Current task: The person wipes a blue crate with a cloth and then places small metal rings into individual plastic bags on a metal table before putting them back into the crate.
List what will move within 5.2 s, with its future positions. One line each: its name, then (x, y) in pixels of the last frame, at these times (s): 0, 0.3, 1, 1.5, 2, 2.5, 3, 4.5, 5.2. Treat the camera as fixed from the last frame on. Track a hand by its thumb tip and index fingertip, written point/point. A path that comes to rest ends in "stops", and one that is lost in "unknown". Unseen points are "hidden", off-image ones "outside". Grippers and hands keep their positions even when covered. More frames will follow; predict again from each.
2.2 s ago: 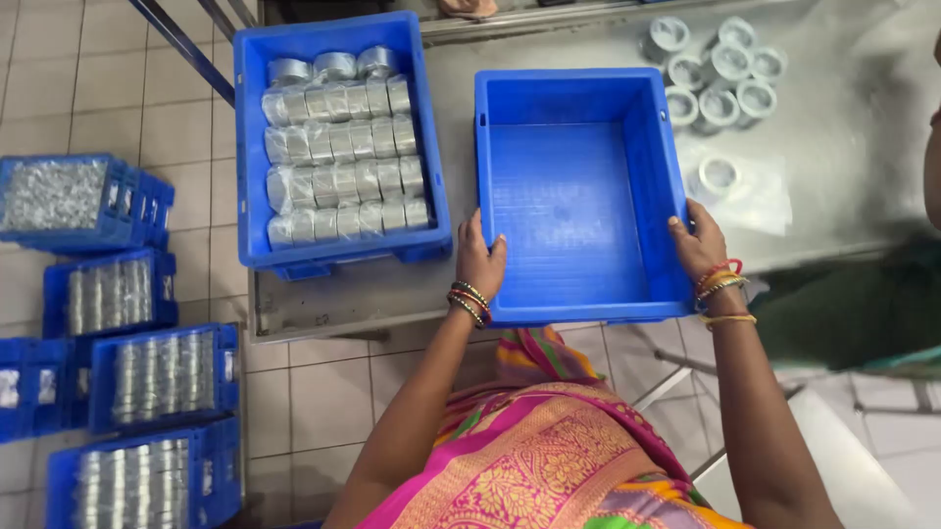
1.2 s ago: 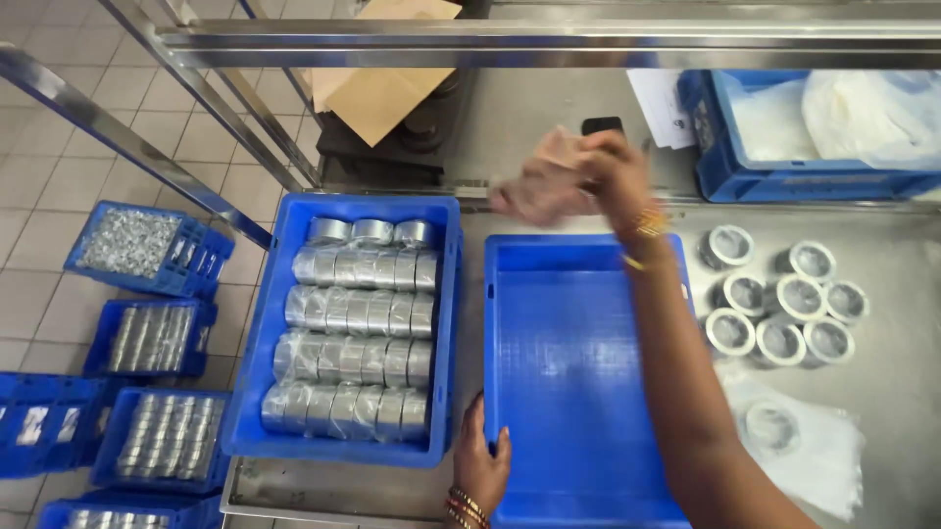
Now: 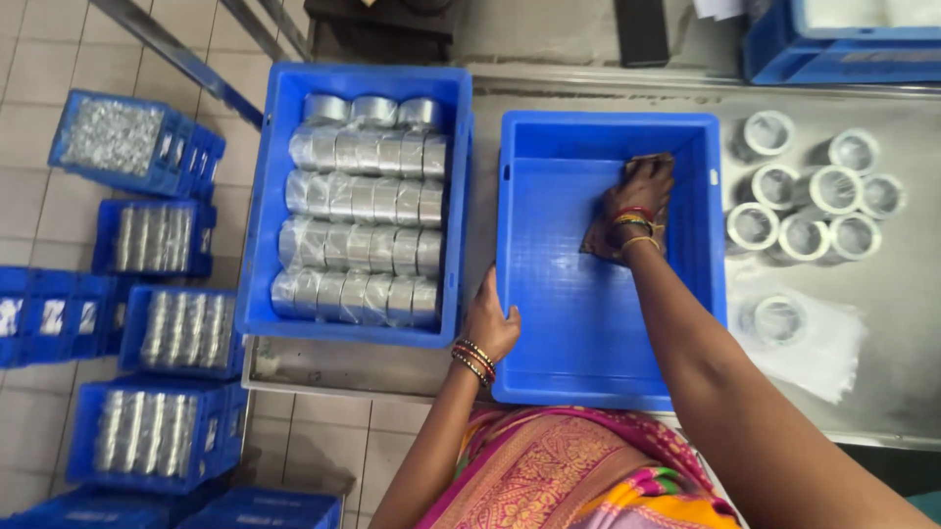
blue plastic crate: (609, 259) (616, 257) (611, 250) (608, 246) (608, 247) (613, 272) (622, 286) (730, 341) outside
peach cloth rag: (617, 220) (563, 220) (575, 235) (538, 216) (528, 208) (600, 259) (590, 356) (608, 350) (753, 413)
left hand: (512, 307)/(488, 260) (511, 309)/(487, 263) (510, 302)/(484, 258) (510, 303)/(489, 261) (502, 300)/(478, 262) (510, 306)/(488, 271) (524, 305)/(502, 273) (576, 348)/(560, 292) outside
right hand: (613, 191)/(647, 155) (525, 206)/(535, 154) (586, 211)/(604, 182) (527, 201)/(540, 162) (518, 186)/(511, 153) (607, 228)/(661, 206) (604, 355)/(610, 346) (595, 376)/(581, 347) (785, 444)/(820, 418)

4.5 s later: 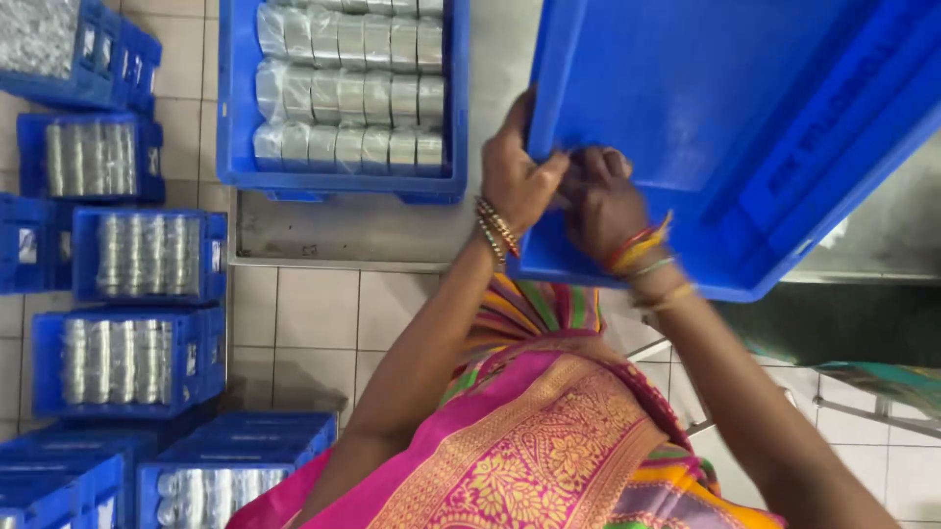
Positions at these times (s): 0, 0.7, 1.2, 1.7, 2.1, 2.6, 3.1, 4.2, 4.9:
blue plastic crate: (720, 110) outside outside outside outside (739, 200) (659, 160) (649, 160) (652, 118)
peach cloth rag: (595, 169) (689, 129) (778, 90) (733, 199) (698, 233) (674, 345) (619, 287) (732, 268) (617, 293)
left hand: (563, 148)/(547, 86) (870, 212)/(898, 107) (915, 220)/(905, 128) (877, 247)/(878, 150) (839, 266)/(855, 182) (636, 203)/(623, 160) (575, 182)/(566, 182) (555, 177)/(541, 161) (557, 158)/(534, 130)
right hand: (582, 205)/(569, 171) (772, 179)/(809, 138) (866, 214)/(886, 169) (829, 235)/(854, 212) (763, 266)/(777, 240) (794, 428)/(729, 396) (643, 341)/(640, 323) (750, 291)/(764, 276) (679, 321)/(681, 277)

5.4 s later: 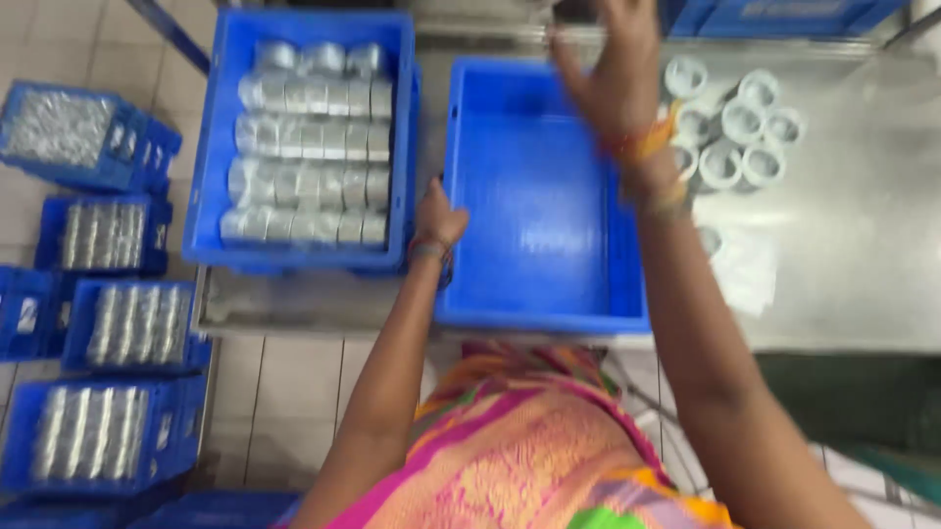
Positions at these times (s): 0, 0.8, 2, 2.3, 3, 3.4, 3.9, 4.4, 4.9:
blue plastic crate: (547, 195) (503, 166) stops
peach cloth rag: (531, 206) outside stops
bagged metal ring: (679, 159) (719, 138) (765, 90) (753, 126) (494, 254) (461, 268) (428, 262) stops
bagged metal ring: (741, 121) (741, 121) (741, 114) (746, 145) (511, 254) (481, 270) (451, 264) stops
bagged metal ring: (784, 126) (784, 126) (784, 138) (816, 163) (537, 236) (501, 260) (465, 252) (508, 243) (508, 243)
bagged metal ring: (762, 165) (756, 159) (811, 123) (858, 154) (560, 225) (521, 252) (488, 250) (546, 237) (546, 237)
left hand: (456, 213)/(435, 182) (682, 182)/(669, 134) (733, 141)/(716, 103) (745, 152)/(708, 143) (493, 236)/(494, 241) (473, 223)/(474, 224) (486, 207)/(488, 205) (662, 132)/(680, 120) (729, 204)/(734, 143)

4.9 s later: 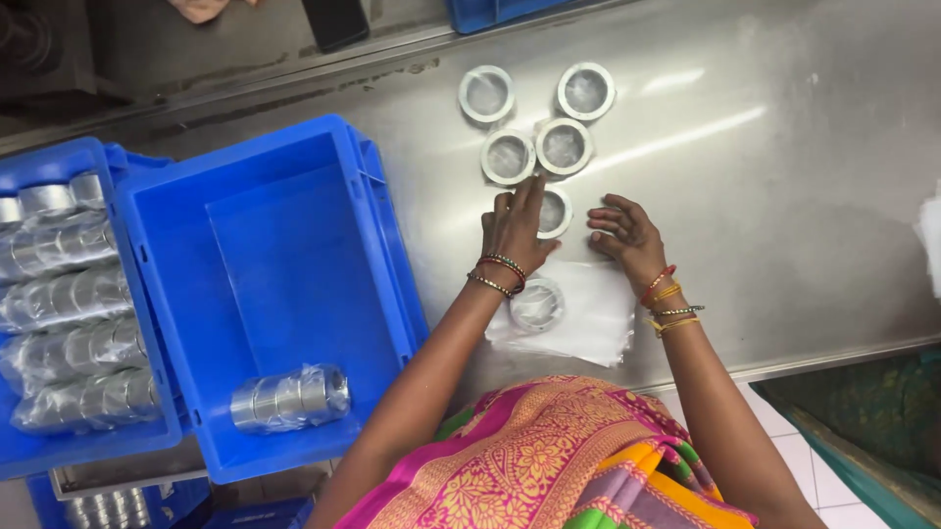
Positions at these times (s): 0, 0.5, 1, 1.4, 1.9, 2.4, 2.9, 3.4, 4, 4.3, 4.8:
blue plastic crate: (268, 298) (268, 298) (268, 298) (268, 298) (268, 298) (268, 298) (208, 358) outside stops
stack of clear plastic bags: (569, 313) (569, 313) (569, 313) (569, 313) (569, 313) (569, 313) (569, 313) (569, 313) (581, 336) (672, 315) (645, 354)
metal ring: (535, 304) (535, 304) (535, 304) (535, 304) (535, 304) (535, 304) (535, 304) (556, 282) (554, 377) (553, 456) (553, 456)
bagged metal ring: (548, 212) (544, 213) (510, 153) (491, 216) (261, 420) (314, 397) (335, 410) (362, 427) stops
bagged metal ring: (507, 157) (507, 157) (510, 160) (508, 217) (326, 371) (357, 372) (367, 362) stops
bagged metal ring: (563, 145) (547, 154) (590, 231) (568, 232) (349, 360) (386, 359) stops
left hand: (558, 250)/(544, 179) (567, 243)/(537, 187) (535, 186)/(506, 130) (519, 221)/(488, 185) (302, 342)/(314, 333) (385, 318)/(390, 306) (399, 281)/(350, 231) (583, 265)/(601, 242) (558, 307)/(578, 299) (644, 286)/(626, 262) (646, 250)/(649, 251)
right hand: (595, 239)/(606, 198) (560, 186)/(543, 135) (560, 264)/(585, 211) (542, 249)/(564, 211) (315, 408)/(329, 332) (369, 366)/(375, 328) (517, 405)/(524, 383) (631, 349)/(645, 336) (669, 348)/(668, 327) (663, 330)/(706, 265) (683, 279)/(665, 284)

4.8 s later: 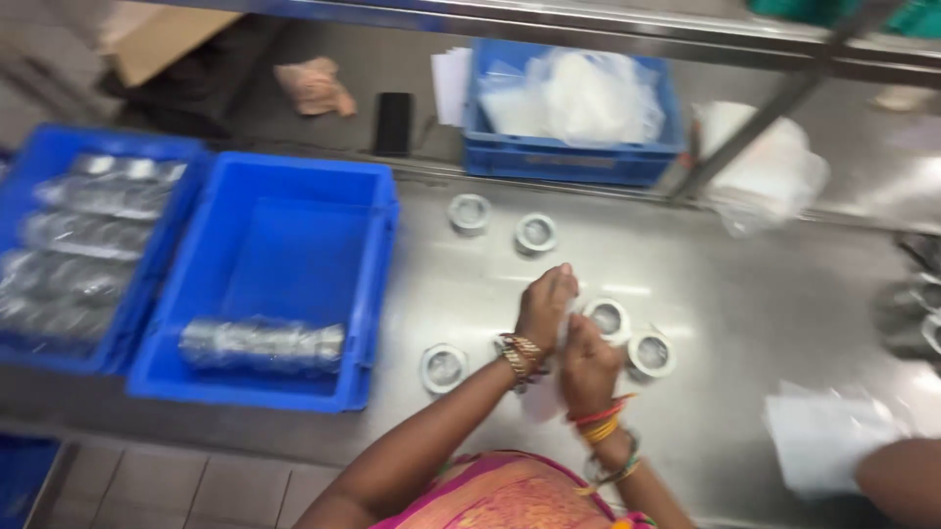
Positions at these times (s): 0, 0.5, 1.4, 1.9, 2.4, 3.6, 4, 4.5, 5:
stack of clear plastic bags: (553, 360) (584, 334) (586, 348) (590, 325) (572, 318) (567, 414) (577, 505) outside (688, 478)
left hand: (565, 270)/(569, 285) (594, 258)/(596, 282) (599, 219)/(612, 267) (564, 230)/(576, 275) (552, 226)/(573, 257) (581, 321)/(578, 359) (635, 396)/(624, 431) (745, 485)/(724, 513) unknown
right hand: (587, 305)/(578, 319) (610, 278)/(598, 288) (634, 242)/(621, 239) (606, 241)/(593, 255) (596, 264)/(587, 263) (606, 353)/(610, 333) (633, 447)/(650, 425) outside outside

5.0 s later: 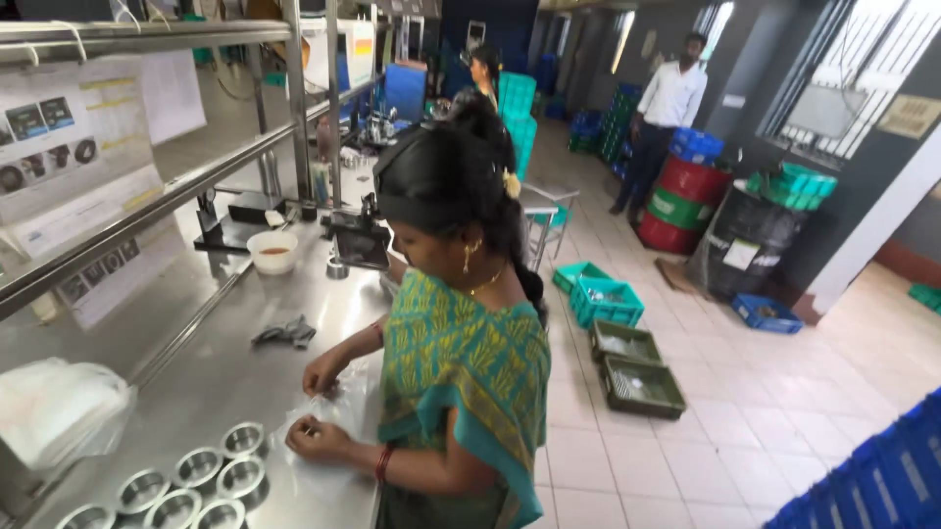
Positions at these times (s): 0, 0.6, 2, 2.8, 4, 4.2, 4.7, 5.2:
shiny metal ring: outside outside outside outside outside outside (111, 526) outside
right hand: (594, 392)/(589, 370) (539, 492)/(540, 433) outside outside outside outside outside outside

